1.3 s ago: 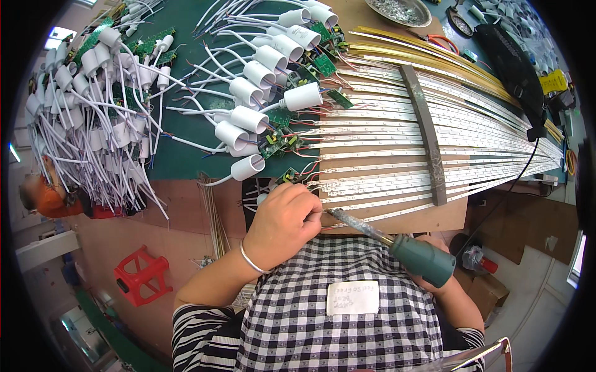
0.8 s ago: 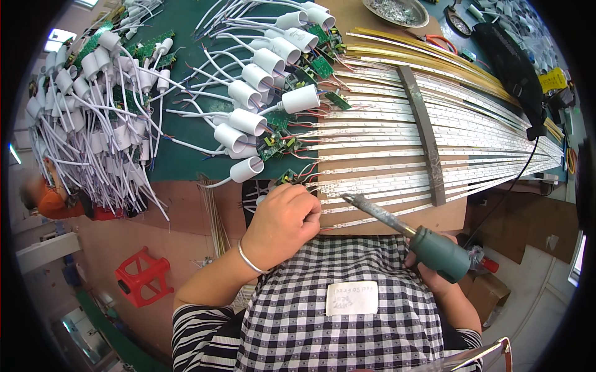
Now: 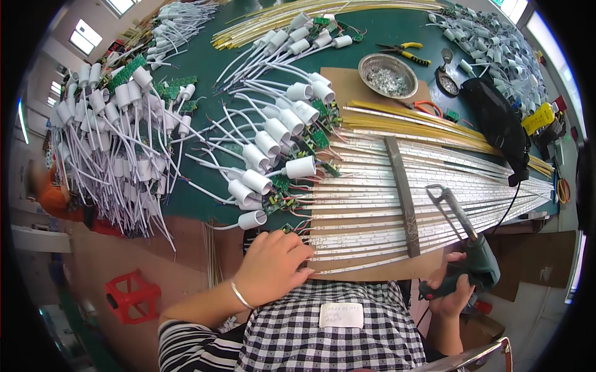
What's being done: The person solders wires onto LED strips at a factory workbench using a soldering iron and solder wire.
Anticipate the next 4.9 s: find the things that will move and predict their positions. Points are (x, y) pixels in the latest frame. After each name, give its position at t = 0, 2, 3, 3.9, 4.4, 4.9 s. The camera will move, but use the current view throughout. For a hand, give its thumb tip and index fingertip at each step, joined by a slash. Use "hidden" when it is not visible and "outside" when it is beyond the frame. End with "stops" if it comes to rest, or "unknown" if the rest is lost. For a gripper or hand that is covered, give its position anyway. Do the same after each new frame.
green soldering gun: (478, 253) (479, 261) (417, 289) (397, 292) (394, 292) (403, 293)
white-capped LED driver with cable: hidden (234, 6) (277, 218) stops
white-capped LED driver with cable: hidden (234, 53) (239, 104) stops
left hand: (305, 264)/(304, 255) outside (293, 263)/(306, 254) (300, 256)/(312, 250) unknown
right hand: (464, 277)/(453, 254) (467, 280)/(456, 258) (403, 307)/(396, 289) (381, 302)/(386, 294) (382, 299)/(384, 290) (386, 299)/(386, 297)

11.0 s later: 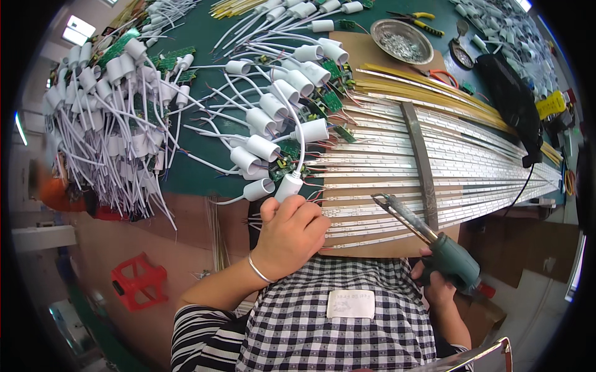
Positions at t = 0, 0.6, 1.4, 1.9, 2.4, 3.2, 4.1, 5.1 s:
green soldering gun: (449, 255) (461, 247) (461, 249) (457, 252) (458, 254) (447, 256) (415, 270) (413, 269)
white-capped LED driver with cable: (289, 188) (255, 148) (273, 204) (273, 204) (273, 204) hidden hidden hidden
white-capped LED driver with cable: (237, 67) (237, 67) (236, 62) (235, 60) (234, 66) (273, 151) (287, 154) (286, 154)
left hand: (319, 234)/(324, 224) (311, 202)/(300, 180) (275, 59)/(274, 55) (278, 63)/(273, 59) (279, 58)/(277, 57) (308, 206)/(312, 206) (315, 214)/(313, 215) (316, 215)/(313, 215)
right hand: (431, 273)/(423, 249) (446, 264)/(439, 244) (446, 267)/(436, 245) (434, 274)/(434, 248) (435, 274)/(429, 251) (431, 276)/(421, 251) (397, 281)/(397, 269) (395, 283)/(393, 270)

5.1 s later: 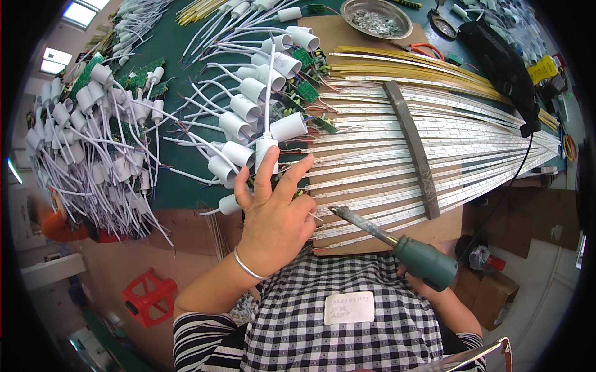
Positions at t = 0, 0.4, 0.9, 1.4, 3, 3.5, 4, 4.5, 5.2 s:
green soldering gun: (417, 258) (410, 253) (408, 252) (406, 252) hidden (450, 245) (441, 252) (438, 256) (423, 258)
left hand: (307, 213)/(303, 215) (304, 215)/(303, 216) (303, 214)/(304, 216) (304, 213)/(303, 214) (310, 214)/(307, 206) (307, 214)/(306, 215) (305, 216)/(306, 215) (307, 222)/(314, 219) (307, 219)/(312, 212)

